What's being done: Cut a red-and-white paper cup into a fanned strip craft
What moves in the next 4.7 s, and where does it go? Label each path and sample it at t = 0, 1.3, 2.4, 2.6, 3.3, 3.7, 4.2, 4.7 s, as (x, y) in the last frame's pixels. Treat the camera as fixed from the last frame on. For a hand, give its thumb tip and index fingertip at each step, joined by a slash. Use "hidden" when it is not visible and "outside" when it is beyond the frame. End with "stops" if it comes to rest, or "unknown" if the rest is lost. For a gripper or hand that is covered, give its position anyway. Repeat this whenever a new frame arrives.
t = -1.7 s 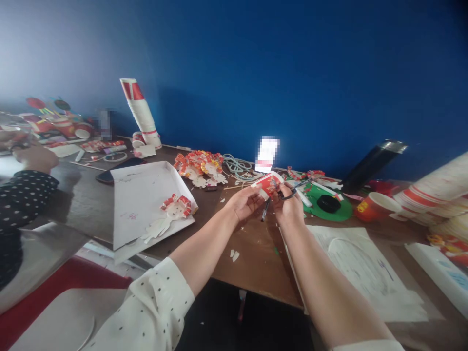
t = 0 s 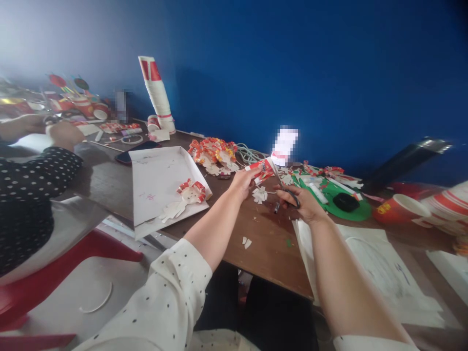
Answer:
right hand: (277, 192)/(272, 189) (279, 189)/(275, 191) (276, 192)/(275, 192) (273, 193)/(273, 193) (271, 189)/(271, 192) (268, 191)/(268, 194) (269, 189)/(269, 192) (266, 192)/(267, 194)

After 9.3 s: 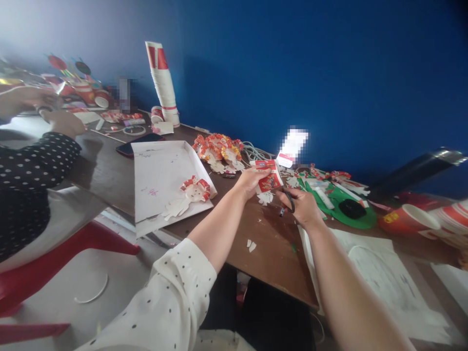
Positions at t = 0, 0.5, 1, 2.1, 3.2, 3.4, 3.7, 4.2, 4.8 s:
right hand: (274, 194)/(273, 193) (276, 194)/(275, 193) (280, 194)/(282, 199) (274, 194)/(273, 198) stops

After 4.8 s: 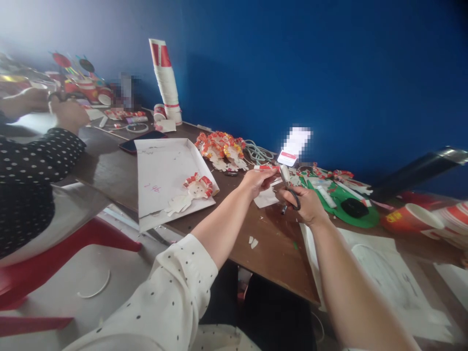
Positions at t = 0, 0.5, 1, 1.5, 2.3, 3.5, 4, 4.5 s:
red-and-white paper cup cut into strips: (269, 171) (269, 171) (269, 171) (266, 166) (291, 170) (307, 167) (286, 160) (284, 164)
black-handled scissors: (289, 191) (289, 190) (289, 191) (302, 189) (297, 192) (317, 184) (302, 185) (294, 193)
left hand: (281, 168)/(277, 170) (280, 168)/(276, 170) (279, 169)/(275, 170) (268, 161)/(266, 163) (293, 178)/(293, 178) (260, 161)/(264, 171) (285, 169)/(279, 173) (282, 171)/(279, 162)
right hand: (278, 191)/(279, 195) (279, 190)/(279, 195) (277, 190)/(277, 194) (294, 189)/(291, 187) (296, 179)/(300, 176) (306, 176)/(312, 177) (291, 177)/(295, 176) (297, 197)/(307, 191)

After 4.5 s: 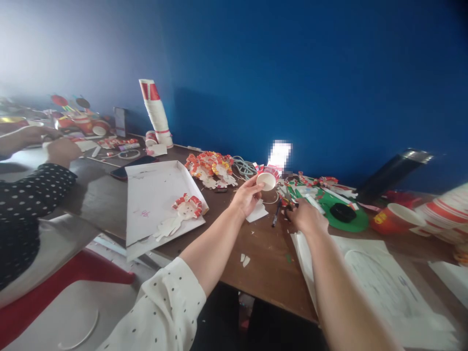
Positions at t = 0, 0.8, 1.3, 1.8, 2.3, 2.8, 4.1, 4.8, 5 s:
red-and-white paper cup cut into strips: (267, 178) (280, 188) (267, 186) (263, 192) (275, 184) (276, 186) (275, 190) stops
white rectangular paper cup offcut: (257, 212) (257, 212) (257, 212) (239, 204) (234, 201) stops
left hand: (265, 185)/(263, 177) (277, 194)/(271, 193) (268, 188)/(264, 191) (268, 196)/(261, 194) (279, 192)/(273, 192) (274, 188)/(276, 190) (274, 187)/(274, 190) (275, 191)/(273, 187) (275, 191)/(272, 189)
right hand: (286, 208)/(295, 201) (295, 211)/(298, 209) (291, 218)/(290, 209) (275, 214)/(278, 212) (281, 190)/(276, 195) (285, 190)/(285, 194) (284, 194)/(283, 194) stops

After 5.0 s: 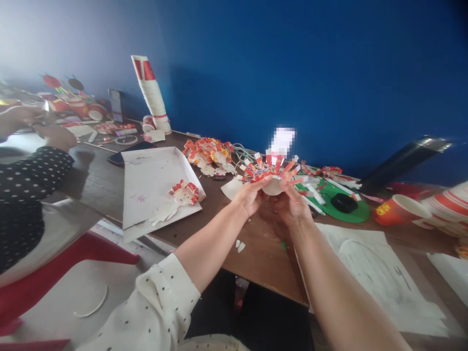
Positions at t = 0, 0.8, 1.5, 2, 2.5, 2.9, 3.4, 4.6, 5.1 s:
red-and-white paper cup cut into strips: (272, 178) (269, 187) (268, 187) (266, 190) (266, 196) (265, 202) (262, 204) (258, 199) (258, 200)
left hand: (274, 178)/(271, 176) (270, 181)/(265, 183) (270, 180)/(265, 181) (263, 183)/(258, 183) unknown
right hand: (281, 180)/(280, 179) (272, 182)/(278, 185) (272, 182)/(274, 183) (284, 183)/(288, 180) (291, 185)/(287, 177) (277, 195)/(270, 189) (277, 206)/(267, 199) (265, 213)/(255, 203) (265, 213)/(257, 203)

